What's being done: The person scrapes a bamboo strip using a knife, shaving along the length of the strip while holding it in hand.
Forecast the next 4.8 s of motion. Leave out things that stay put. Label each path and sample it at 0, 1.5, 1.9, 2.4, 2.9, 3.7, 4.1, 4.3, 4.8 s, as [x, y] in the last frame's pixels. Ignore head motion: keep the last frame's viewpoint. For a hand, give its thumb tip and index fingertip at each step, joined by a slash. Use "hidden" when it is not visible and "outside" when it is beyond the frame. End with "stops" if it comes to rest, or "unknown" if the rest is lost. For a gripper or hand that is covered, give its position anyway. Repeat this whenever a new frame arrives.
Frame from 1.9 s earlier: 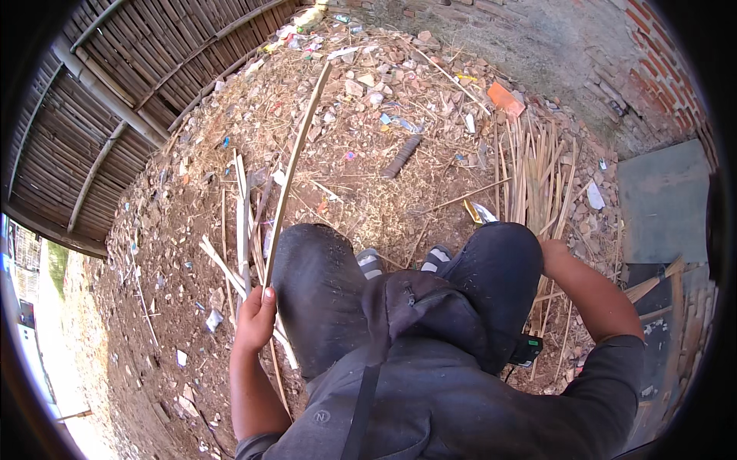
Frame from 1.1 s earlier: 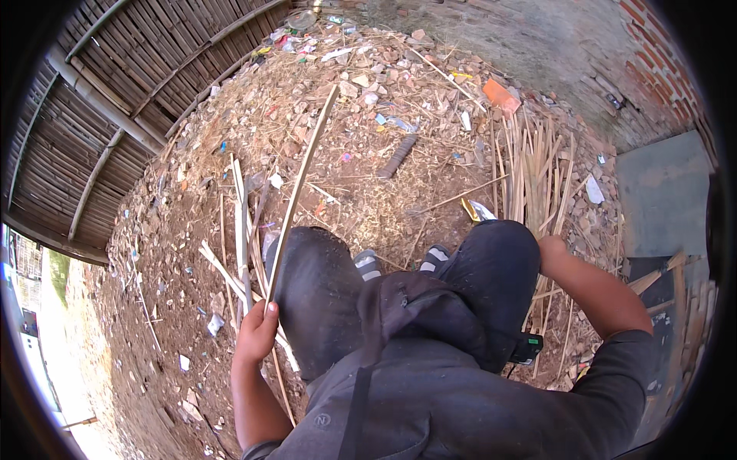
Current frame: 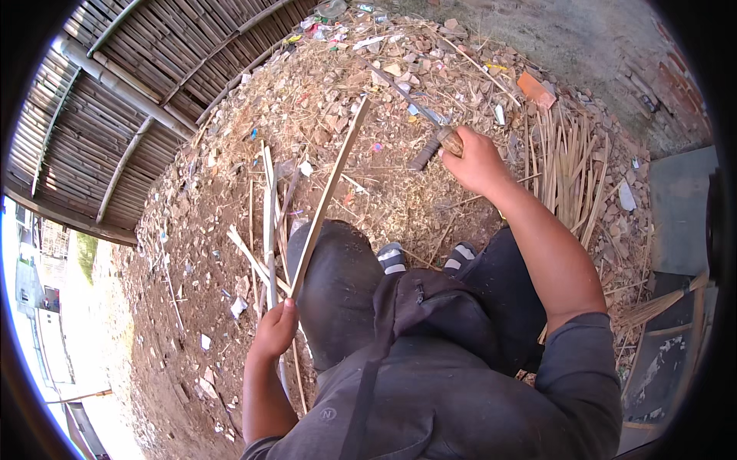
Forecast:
long flat bamboo strip: [328, 193] [360, 203] [359, 208] [355, 201] [358, 211] [360, 211] [356, 207] stops
long knife with wooden handle: [421, 109] [401, 145] [417, 134] [391, 159] [381, 165] [395, 147] [404, 140] [355, 205] [376, 176]
left hand: [288, 301]/[297, 321] [302, 295]/[295, 306] [298, 290]/[292, 301] [297, 291]/[287, 299] [306, 295]/[289, 306] [304, 292]/[289, 304] stops
right hand: [442, 155]/[453, 143] [434, 185]/[430, 169] [442, 172]/[443, 160] [441, 189]/[440, 175] [425, 196]/[422, 183] [433, 187]/[433, 177] [434, 182]/[434, 169] [416, 209]/[418, 198] [423, 202]/[426, 189]

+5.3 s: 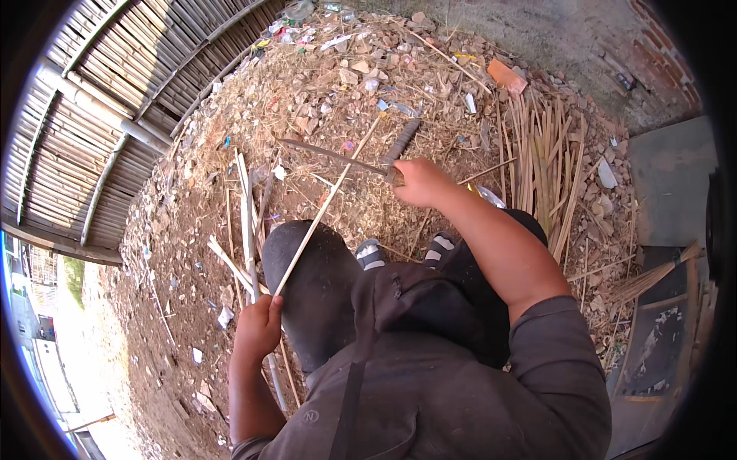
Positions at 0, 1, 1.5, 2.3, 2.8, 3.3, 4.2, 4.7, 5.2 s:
long knife with wooden handle: [348, 160] [327, 214] [345, 158] [344, 163] [342, 167] [326, 207] [355, 151] [341, 171] [332, 205]
right hand: [396, 191]/[394, 177] [387, 212]/[384, 202] [389, 191]/[392, 179] [393, 191]/[394, 182] [396, 194]/[393, 185] [390, 201]/[386, 190] [398, 197]/[398, 184] [390, 205]/[395, 188] [388, 220]/[387, 202]

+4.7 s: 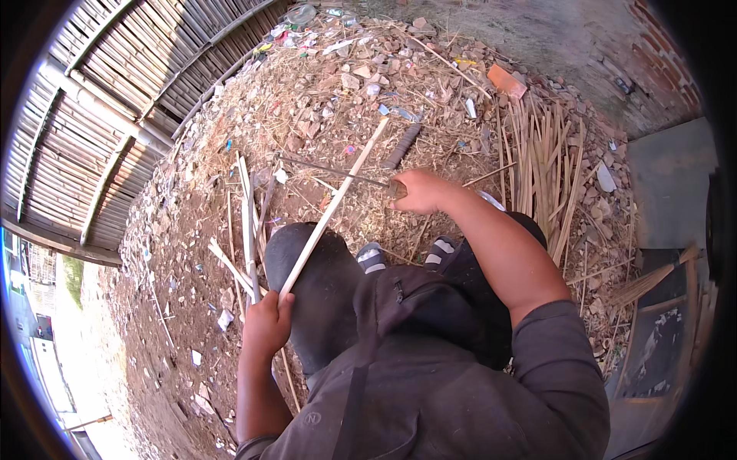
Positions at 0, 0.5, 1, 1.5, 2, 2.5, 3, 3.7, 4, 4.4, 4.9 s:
long knife with wooden handle: [346, 174] [337, 207] [354, 170] [360, 158] [335, 190] [340, 184] [346, 179] [336, 202] [331, 206] [330, 212] [343, 182]
right hand: [394, 208]/[398, 191] [392, 222]/[390, 204] [399, 202]/[404, 190] [403, 194]/[404, 181] [397, 207]/[392, 186] [401, 205]/[403, 191] [396, 202]/[405, 189] [391, 215]/[389, 201] [389, 213]/[393, 201] [393, 209]/[392, 198] [398, 204]/[401, 192]

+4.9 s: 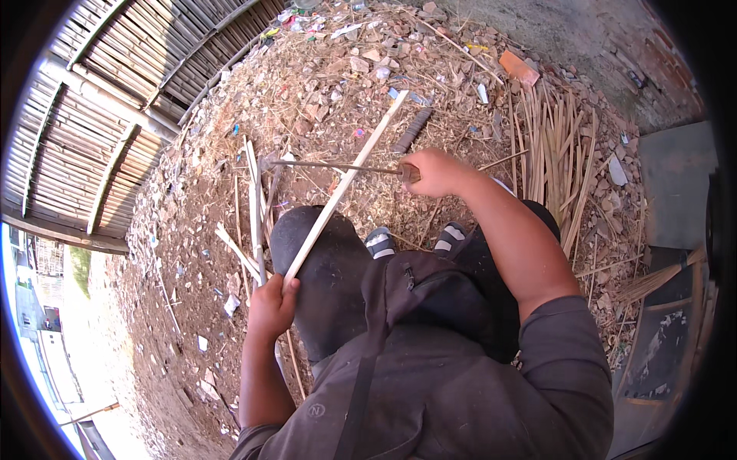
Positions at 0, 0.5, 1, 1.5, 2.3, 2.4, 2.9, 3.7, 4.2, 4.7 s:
long knife with wooden handle: [350, 168] [367, 137] [364, 148] [351, 173] [352, 156] [355, 165] [389, 128] [376, 128] [328, 188] [378, 119]
right hand: [407, 191]/[409, 178] [408, 181]/[409, 170] [414, 178]/[416, 168] [410, 184]/[413, 170] [413, 182]/[411, 166] [413, 186]/[411, 171] [425, 171]/[425, 158] [420, 165]/[418, 154] [398, 182]/[395, 172] [411, 159]/[408, 147]

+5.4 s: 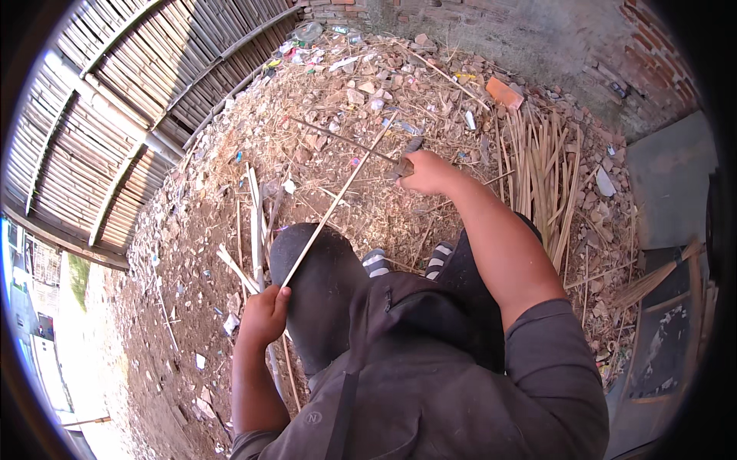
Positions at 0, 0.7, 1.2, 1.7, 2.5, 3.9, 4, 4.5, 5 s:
long flat bamboo strip: [337, 199] [325, 208] [333, 211] [332, 208] [339, 213] [343, 212] [343, 214] [339, 214] [335, 209]
long knife with wooden handle: [356, 144] [341, 184] [337, 199] [339, 179] [356, 165] [341, 195] [361, 158] [352, 173] [338, 197]
right hand: [399, 191]/[403, 178] [387, 211]/[397, 192] [388, 214]/[394, 198] [390, 207]/[392, 197] [397, 200]/[400, 190] [397, 211]/[397, 200] [402, 199]/[405, 190] [395, 204]/[403, 192] [390, 212]/[396, 199]

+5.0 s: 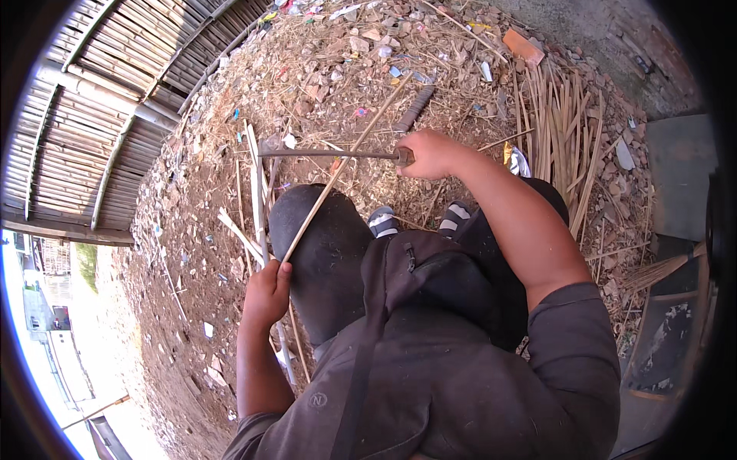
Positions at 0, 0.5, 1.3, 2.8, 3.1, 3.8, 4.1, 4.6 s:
long knife with wooden handle: [343, 154] [355, 128] [346, 132] [357, 126] [353, 131] [354, 135] [345, 160] [356, 123]
right hand: [402, 170]/[409, 155] [408, 160]/[407, 153] [407, 160]/[408, 152] [421, 154]/[416, 144] [417, 155]/[418, 138] [417, 155]/[419, 140] [412, 161]/[413, 147] [415, 151]/[416, 139]

